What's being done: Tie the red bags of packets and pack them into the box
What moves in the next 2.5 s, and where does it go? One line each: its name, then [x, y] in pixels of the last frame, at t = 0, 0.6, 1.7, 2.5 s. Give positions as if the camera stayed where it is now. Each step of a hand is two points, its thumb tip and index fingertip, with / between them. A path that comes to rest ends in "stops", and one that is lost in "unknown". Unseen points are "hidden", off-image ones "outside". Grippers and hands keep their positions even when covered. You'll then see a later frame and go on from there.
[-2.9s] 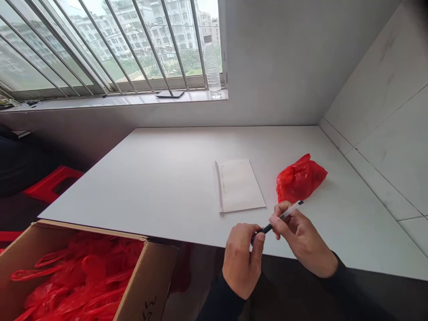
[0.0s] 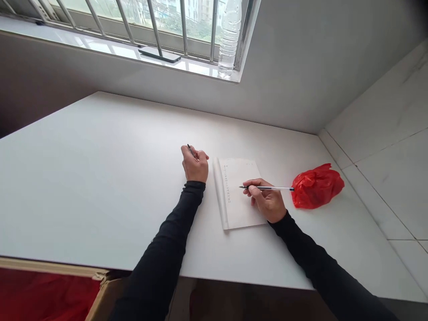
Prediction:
clear pen with black grip: [267, 188] [268, 198] [262, 201] [262, 202]
black pen cap: [192, 152] [201, 149] stops
left hand: [200, 153]/[194, 153] [211, 154]/[204, 151] stops
right hand: [251, 185]/[246, 186] [242, 199]/[239, 196] [240, 205]/[235, 202] [240, 205]/[234, 203]

